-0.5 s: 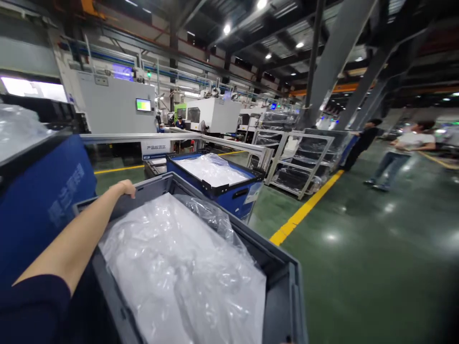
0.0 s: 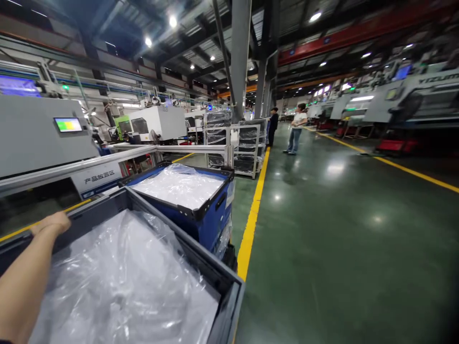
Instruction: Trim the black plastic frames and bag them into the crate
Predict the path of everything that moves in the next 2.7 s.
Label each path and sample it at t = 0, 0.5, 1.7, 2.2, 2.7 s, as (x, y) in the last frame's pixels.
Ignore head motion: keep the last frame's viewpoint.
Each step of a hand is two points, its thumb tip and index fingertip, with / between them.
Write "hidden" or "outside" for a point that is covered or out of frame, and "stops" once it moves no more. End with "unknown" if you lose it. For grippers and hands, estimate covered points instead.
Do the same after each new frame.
gray plastic crate with white sheets: hidden (118, 336) outside stops
clear plastic liner over white sheets: hidden (116, 329) outside stops

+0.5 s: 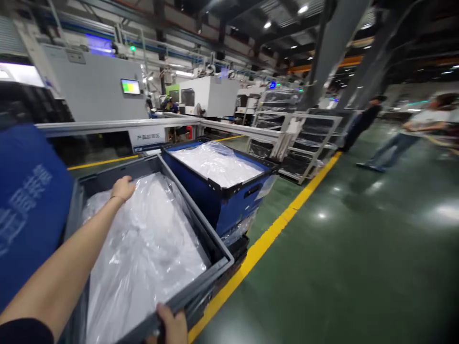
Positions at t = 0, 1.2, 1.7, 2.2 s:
gray plastic crate with white sheets: (143, 253) (175, 277) stops
clear plastic liner over white sheets: (143, 248) (143, 267) stops
right hand: (162, 302)/(166, 301) outside outside outside

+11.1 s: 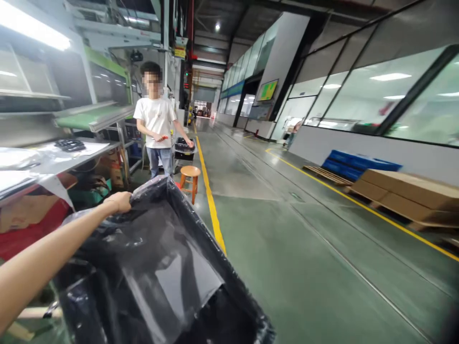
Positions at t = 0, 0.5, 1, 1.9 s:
dark crate lined with clear plastic: (154, 277) (104, 200) (109, 197) (111, 188)
left hand: (135, 201)/(133, 199) (120, 175)/(120, 174) (128, 186)/(128, 187) (121, 186)/(127, 186)

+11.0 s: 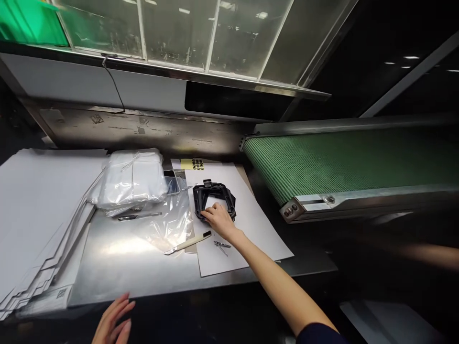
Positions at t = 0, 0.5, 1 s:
black plastic frame: (214, 199) (193, 286) (164, 245)
right hand: (206, 214)/(203, 212) (233, 288)/(223, 289) (229, 256)/(228, 247)

